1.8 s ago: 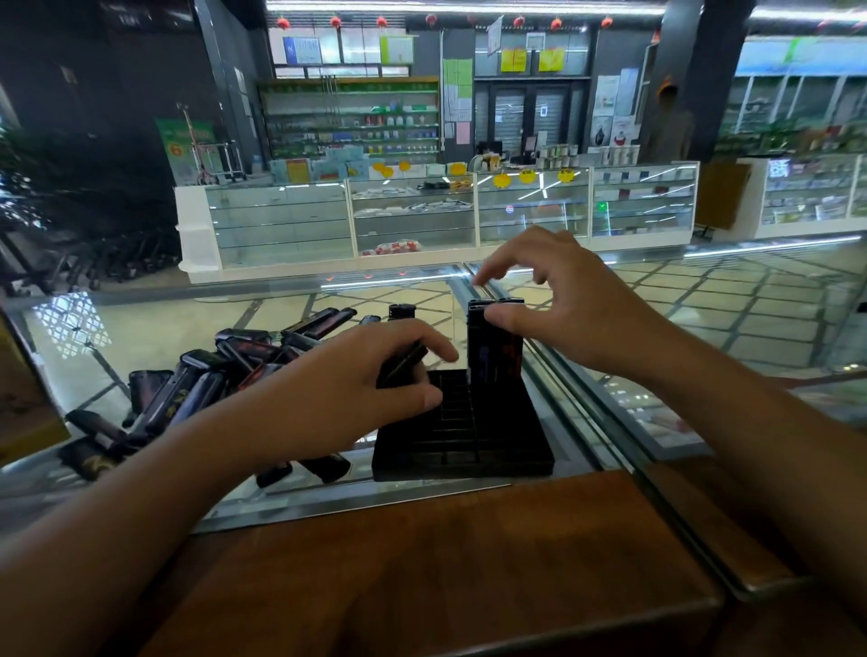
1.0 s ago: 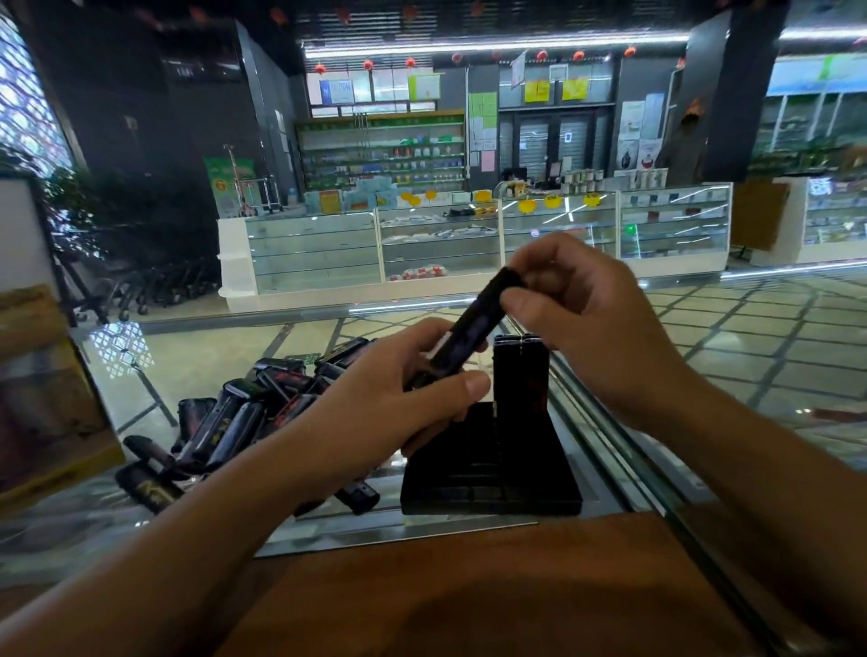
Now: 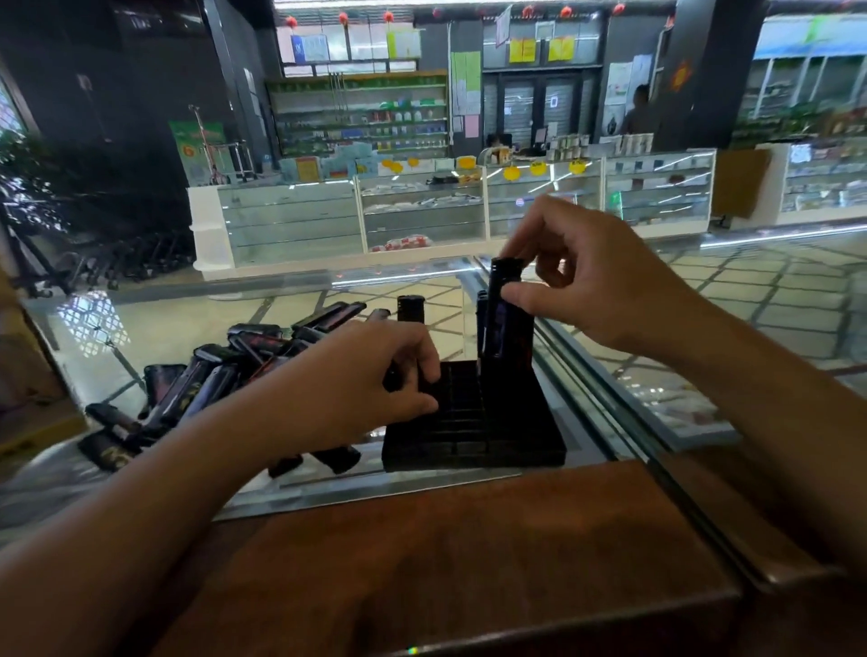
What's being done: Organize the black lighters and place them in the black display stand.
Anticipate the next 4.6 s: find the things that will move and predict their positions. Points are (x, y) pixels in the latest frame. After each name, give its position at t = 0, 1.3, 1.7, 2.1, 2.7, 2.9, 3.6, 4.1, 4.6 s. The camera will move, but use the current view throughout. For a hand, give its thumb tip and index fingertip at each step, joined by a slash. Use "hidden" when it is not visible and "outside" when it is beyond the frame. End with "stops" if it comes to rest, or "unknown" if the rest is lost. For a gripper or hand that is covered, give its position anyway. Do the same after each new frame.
black lighter with purple print: (503, 314) (495, 345) hidden hidden hidden hidden hidden hidden (494, 345)
black lighter with orange print: hidden (406, 346) (416, 349) (463, 298) (474, 302) (473, 305) (479, 322) (471, 313) (494, 270)
left hand: (442, 403)/(441, 384) (476, 379)/(463, 313) (493, 385)/(486, 288) (479, 363)/(480, 335) (477, 354)/(470, 358) (475, 365)/(473, 371) (468, 366)/(467, 401) (463, 355)/(462, 391) (382, 346)/(373, 362)
right hand: (502, 295)/(509, 262) (472, 297)/(494, 276) (431, 340)/(431, 323) (493, 256)/(496, 253) (498, 253)/(481, 243) (490, 276)/(467, 244) (482, 290)/(482, 270) (484, 280)/(470, 244) (513, 249)/(516, 222)

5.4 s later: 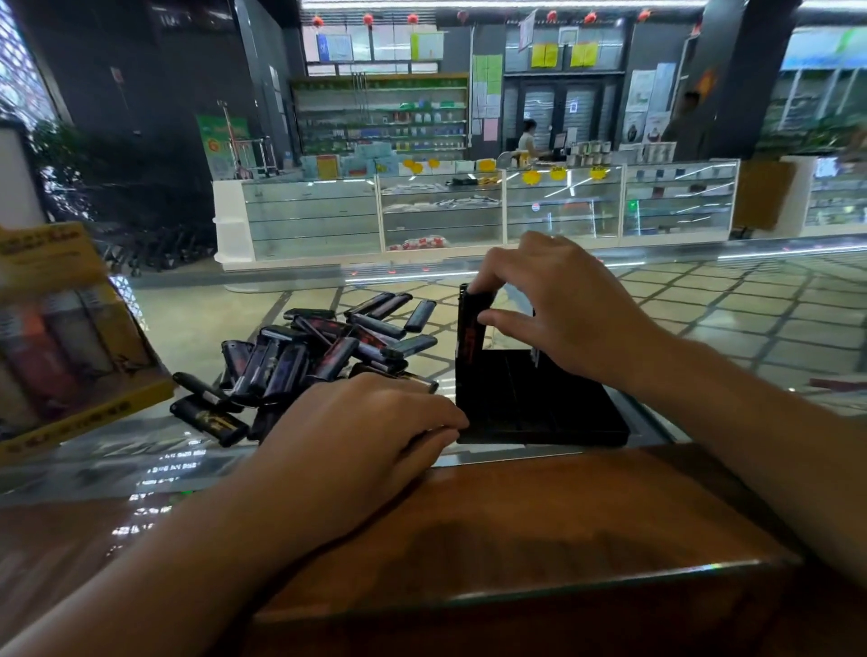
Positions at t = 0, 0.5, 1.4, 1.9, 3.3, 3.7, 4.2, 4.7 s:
black lighter with orange print: (471, 332) (468, 336) (497, 307) stops
black lighter with gold print: hidden hidden hidden hidden hidden hidden (527, 257) (552, 239)
black lighter with green print: hidden hidden hidden hidden (270, 301) (431, 210) (491, 270) (454, 279)
black lighter with red print: hidden hidden hidden hidden hidden (433, 314) (501, 369) (495, 373)
left hand: (464, 425)/(482, 417) (446, 397)/(461, 395) (359, 376)/(297, 346) (360, 370)/(299, 332) (288, 320)/(266, 267) (452, 247)/(437, 164) (536, 294)/(522, 241) (519, 310)/(521, 294)
right hand: (478, 317)/(478, 288) (483, 304)/(465, 284) (466, 359)/(436, 300) (440, 475)/(382, 402) (443, 408)/(420, 295) (500, 224)/(489, 194) (512, 226)/(513, 244) (557, 198)/(568, 214)

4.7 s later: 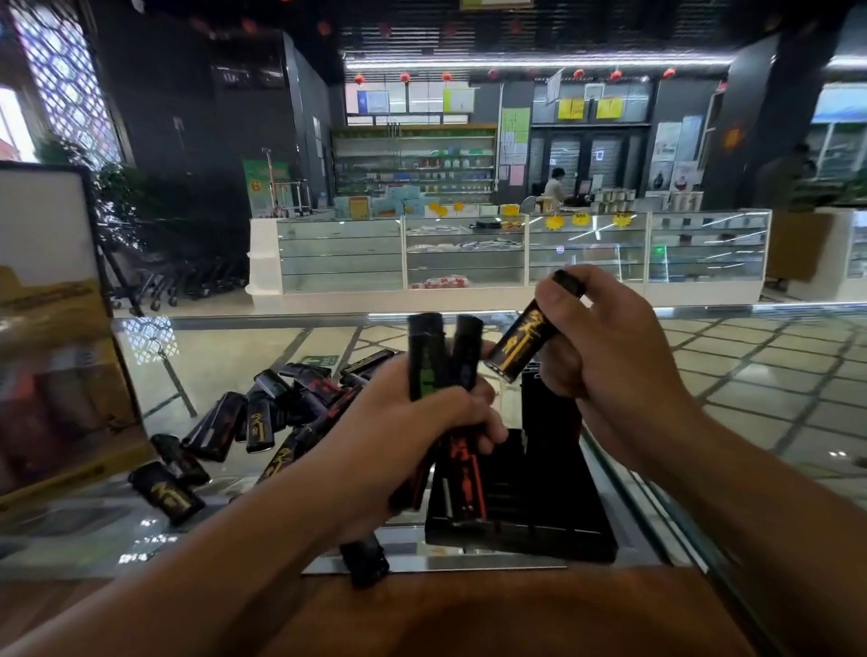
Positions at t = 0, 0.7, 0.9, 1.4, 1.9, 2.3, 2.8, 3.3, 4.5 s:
black lighter with gold print: (534, 326) (504, 359) (525, 339) (557, 337) (505, 395) (509, 400) (510, 409) hidden (509, 414)
black lighter with green print: (427, 366) (414, 362) (413, 362) (431, 434) (442, 448) (434, 427) (439, 410) (464, 400) (486, 376)
black lighter with purple print: (466, 355) (445, 351) hidden hidden hidden hidden hidden hidden hidden
black lighter with red print: (465, 471) (426, 464) (405, 462) hidden hidden hidden hidden hidden hidden
left hand: (494, 402)/(497, 385) (480, 395)/(486, 353) (467, 398)/(472, 356) (455, 484)/(480, 430) (459, 489)/(485, 403) (458, 468)/(476, 386) (475, 453)/(468, 422) (503, 451)/(494, 386) (468, 492)/(449, 446)
right hand: (540, 284)/(550, 303) (505, 334)/(494, 314) (530, 320)/(533, 313) (558, 312)/(585, 286) (488, 384)/(495, 353) (496, 377)/(506, 351) (499, 356)/(504, 350) (459, 378)/(462, 357) (483, 356)/(486, 341)

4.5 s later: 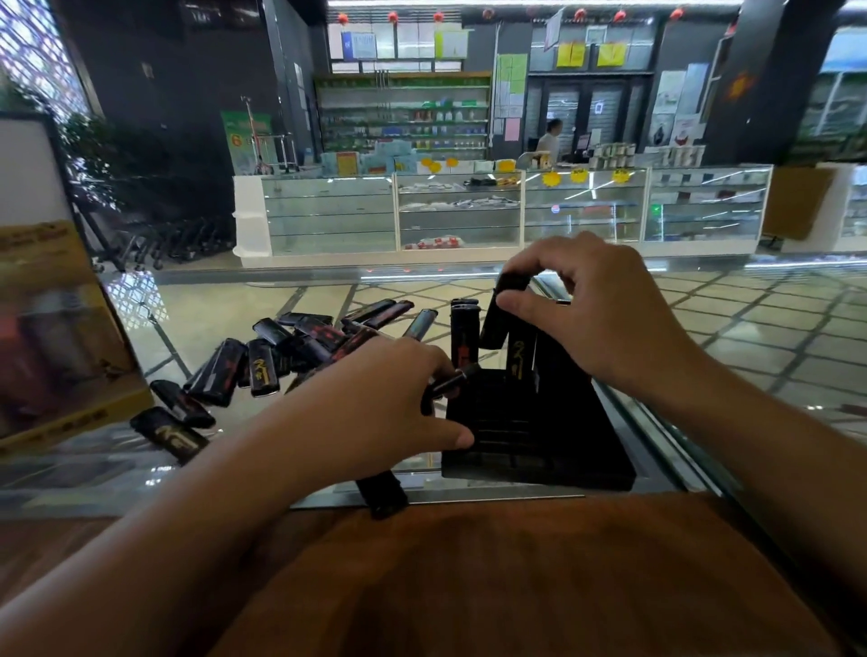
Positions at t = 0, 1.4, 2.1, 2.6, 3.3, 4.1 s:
black lighter with green print: (501, 312) hidden hidden hidden (500, 345) (500, 345)
black lighter with purple print: hidden (474, 324) (521, 299) (530, 289) (568, 360) hidden
black lighter with red print: hidden (405, 447) (391, 438) hidden hidden (411, 396)
left hand: (482, 429)/(460, 387) (510, 367)/(500, 371) (499, 355)/(517, 354) (512, 349)/(523, 371) (475, 429)/(481, 414) (426, 259)/(469, 308)
right hand: (497, 293)/(500, 276) (490, 297)/(473, 286) (544, 253)/(535, 243) (548, 263)/(543, 248) (552, 326)/(570, 307) (542, 278)/(534, 274)

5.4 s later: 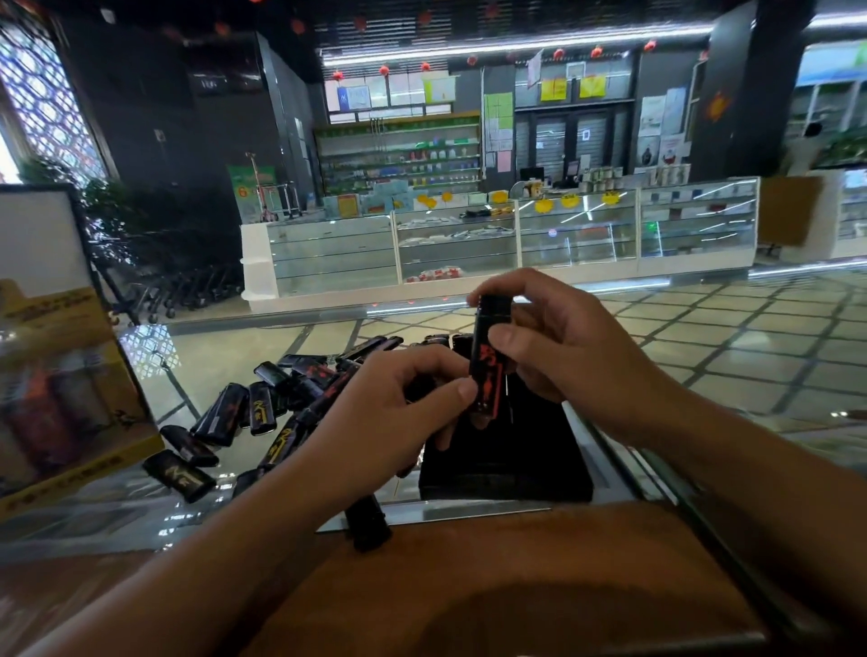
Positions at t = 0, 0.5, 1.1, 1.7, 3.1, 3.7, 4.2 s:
black lighter with red print: (489, 358) (533, 315) (571, 369) (555, 385) hidden hidden hidden
black lighter with orange print: hidden hidden (475, 462) (437, 401) (463, 347) (451, 379) (448, 385)
left hand: (470, 381)/(485, 401) (432, 406)/(424, 426) (530, 477)/(520, 457) (449, 436)/(479, 397) (463, 387)/(481, 396) (454, 464)/(432, 438) (449, 488)/(436, 440)
right hand: (490, 328)/(471, 304) (555, 287)/(541, 270) (576, 341)/(574, 320) (577, 349)/(578, 301) (469, 309)/(463, 303) (438, 349)/(452, 330) (431, 357)/(446, 336)

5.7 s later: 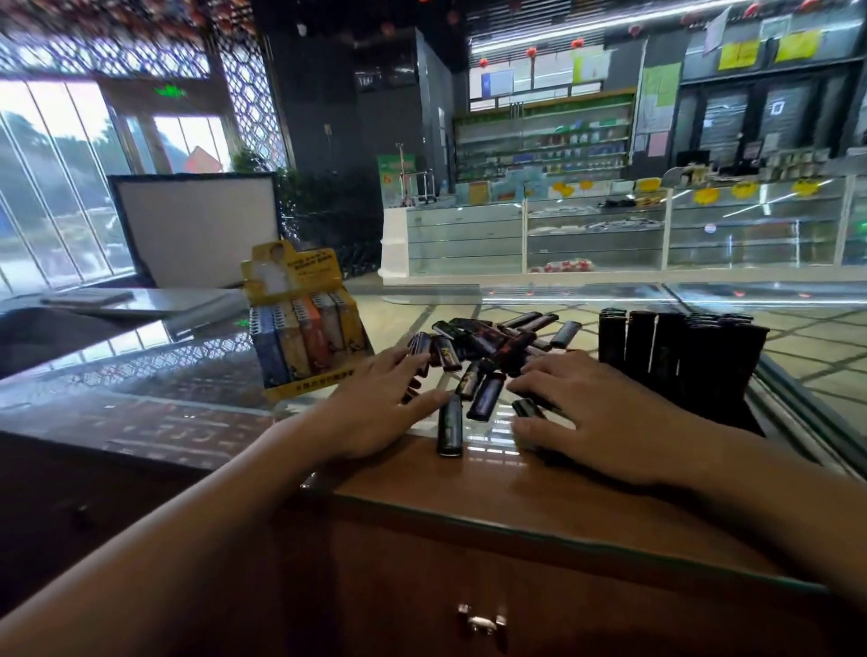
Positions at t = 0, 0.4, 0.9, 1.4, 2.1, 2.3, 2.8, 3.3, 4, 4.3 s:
black lighter with red print: hidden hidden hidden hidden (582, 279) (627, 294) (658, 291) (676, 279) (783, 348) (757, 365)
bunch of black lighters: hidden hidden (435, 350) (445, 340) (553, 271) (596, 289) (587, 309) (573, 310) (634, 395) (620, 389)
left hand: (451, 390)/(427, 351) (439, 358)/(404, 340) (461, 345)/(433, 355) (449, 368)/(445, 339) (594, 313)/(596, 280) (636, 327)/(646, 296) (639, 336)/(643, 304) (605, 338)/(617, 316) (633, 423)/(663, 393) (621, 417)/(652, 389)
right hand: (508, 421)/(501, 379) (525, 411)/(513, 394) (525, 419)/(522, 382) (534, 400)/(555, 410) (593, 286)/(593, 257) (628, 290)/(628, 272) (689, 257)/(690, 245) (689, 265)/(706, 239) (795, 328)/(813, 303) (758, 350)/(770, 325)

